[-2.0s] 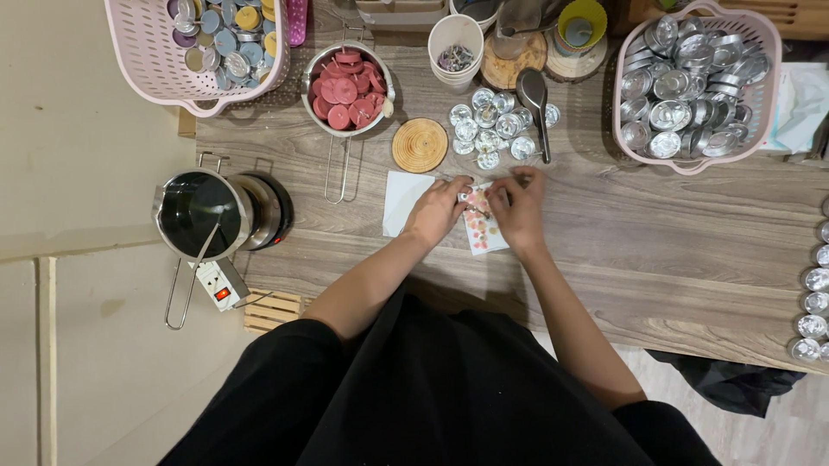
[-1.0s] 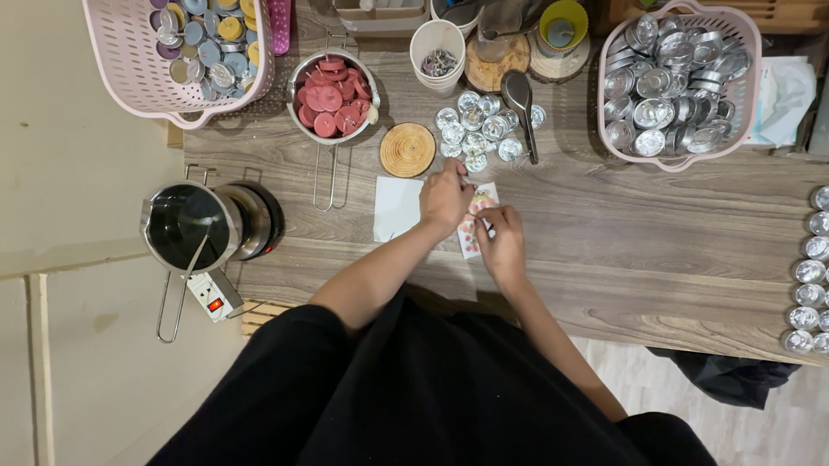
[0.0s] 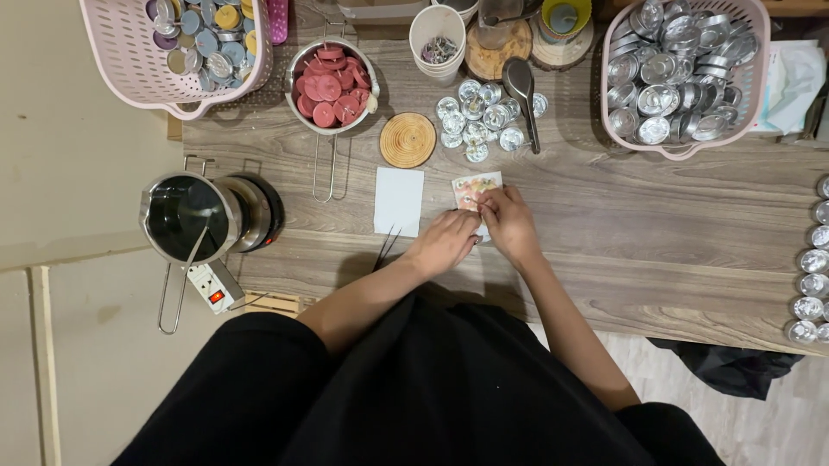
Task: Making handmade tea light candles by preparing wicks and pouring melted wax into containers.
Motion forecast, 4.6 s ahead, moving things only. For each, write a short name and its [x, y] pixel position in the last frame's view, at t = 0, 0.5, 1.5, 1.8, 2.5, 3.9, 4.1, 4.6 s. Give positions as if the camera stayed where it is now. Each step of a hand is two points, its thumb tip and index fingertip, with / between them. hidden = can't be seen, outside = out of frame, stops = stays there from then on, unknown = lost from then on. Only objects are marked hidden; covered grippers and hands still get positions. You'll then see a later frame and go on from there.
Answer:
left hand: [474, 238]/[476, 223] [468, 251]/[477, 224] [468, 203]/[467, 195] [471, 194]/[481, 194] [457, 193]/[465, 193] [452, 200]/[452, 189] [453, 209]/[451, 191] [465, 236]/[458, 194]
right hand: [482, 207]/[482, 199] [498, 200]/[495, 193] [509, 196]/[505, 191] [499, 201]/[491, 192] [486, 210]/[492, 192] [468, 202]/[470, 193] stops

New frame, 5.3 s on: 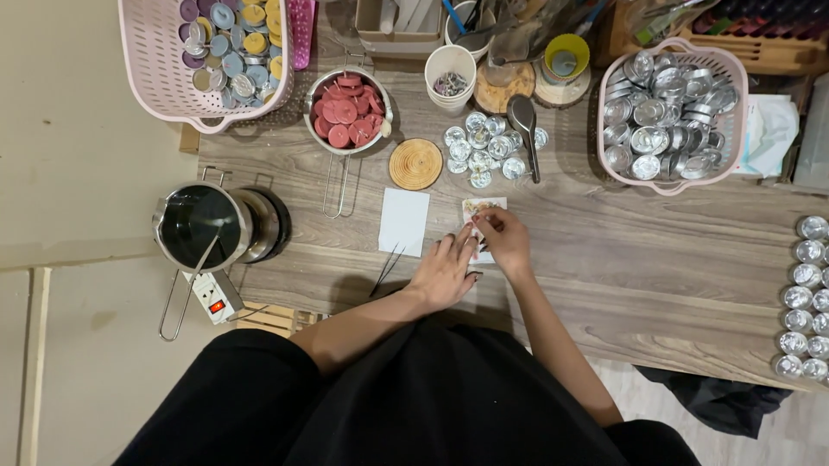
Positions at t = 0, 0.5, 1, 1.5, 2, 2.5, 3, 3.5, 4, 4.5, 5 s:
white sheet with pink and yellow stickers: [484, 229] [481, 233] [481, 234] [485, 233] [482, 241] [518, 221] [489, 226] [484, 227] [486, 232] [481, 230] [476, 233]
small wick with metal tab: hidden hidden [485, 242] [504, 238] [515, 225] [527, 212] [540, 198] [540, 198] [540, 198] hidden hidden
small bunch of wicks with metal tabs: hidden hidden hidden hidden hidden hidden [459, 207] [439, 203] [500, 203] [532, 204] [532, 204]
left hand: [473, 278]/[471, 237] [477, 276]/[467, 235] [481, 284]/[467, 242] [472, 227]/[462, 193] [474, 218]/[477, 207] [508, 199]/[512, 189] [455, 209]/[454, 206] [429, 202]/[432, 201] [490, 204]/[493, 203] [489, 205]/[485, 204] [456, 246]/[462, 245]
right hand: [478, 220]/[479, 216] [476, 224]/[478, 220] [490, 217]/[484, 214] [519, 222]/[519, 222] [494, 211]/[494, 209] [543, 201]/[552, 189] [512, 232]/[519, 233] [509, 234]/[515, 235] [506, 239]/[512, 239] [508, 244]/[513, 242] [495, 260]/[498, 242]

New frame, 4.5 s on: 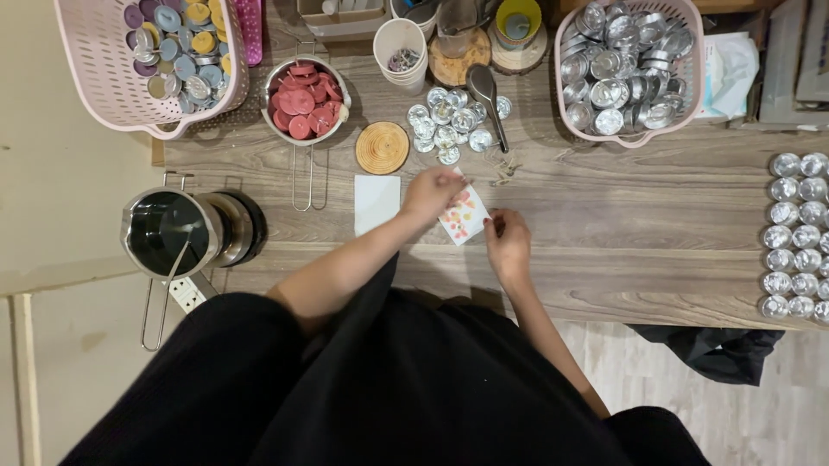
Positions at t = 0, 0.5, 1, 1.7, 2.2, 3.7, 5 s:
white sheet with pink and yellow stickers: [460, 208] [456, 212] [452, 212] [445, 207] [442, 210] [292, 298] [275, 252]
left hand: [464, 182]/[461, 182] [438, 228]/[445, 227] [443, 231]/[444, 226] [436, 224]/[442, 220] [430, 231]/[432, 228] [277, 318]/[287, 309] [281, 264]/[267, 255]
right hand: [488, 220]/[493, 217] [476, 236]/[478, 218] [457, 236]/[457, 228] [446, 236]/[452, 228] [506, 199]/[511, 201] [383, 195]/[373, 141] [271, 263]/[276, 246]

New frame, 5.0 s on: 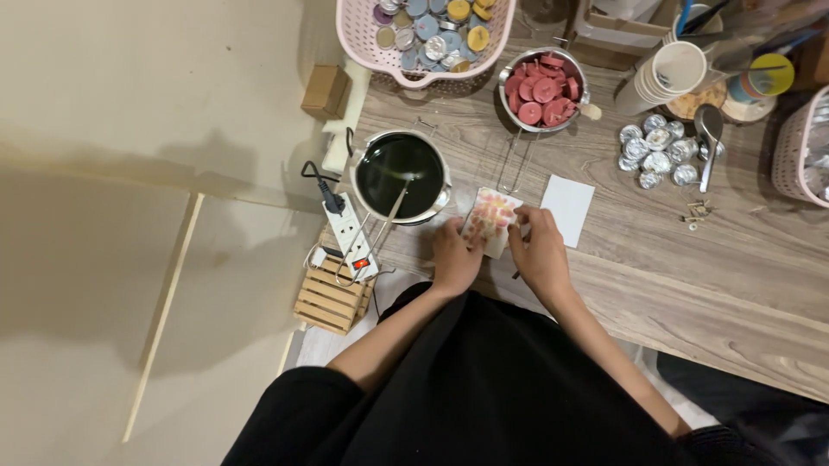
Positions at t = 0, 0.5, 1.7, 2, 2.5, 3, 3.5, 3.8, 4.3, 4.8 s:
white sheet with pink and yellow stickers: [492, 221] [445, 238] stops
long metal stirring spoon: [394, 211] [393, 215] [413, 185] [417, 200] [389, 199] [407, 193] [397, 215] [395, 221] [421, 212] [421, 214]
left hand: [476, 235]/[457, 222] [349, 290]/[358, 280] [360, 253]/[367, 269] [357, 253]/[361, 269] stops
right hand: [510, 229]/[515, 215] [385, 244]/[376, 228] [402, 200]/[399, 189] [401, 206]/[403, 200] [370, 204]/[370, 194] [393, 207]/[389, 194] [385, 224]/[390, 229] [388, 237]/[392, 239] [406, 216]/[415, 216] [405, 218]/[411, 216]

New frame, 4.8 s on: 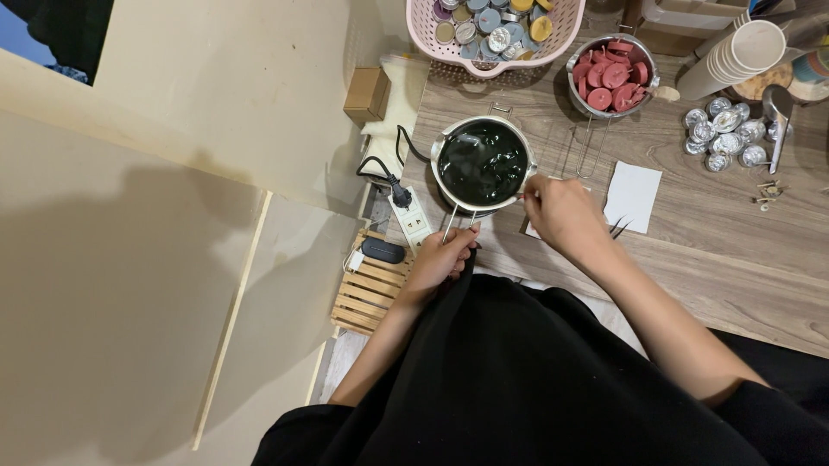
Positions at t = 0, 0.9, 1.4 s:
long metal stirring spoon: [519, 195] [494, 204] [493, 206]
right hand: [529, 194]/[530, 193] [519, 213]/[519, 209] [516, 219]/[518, 213]

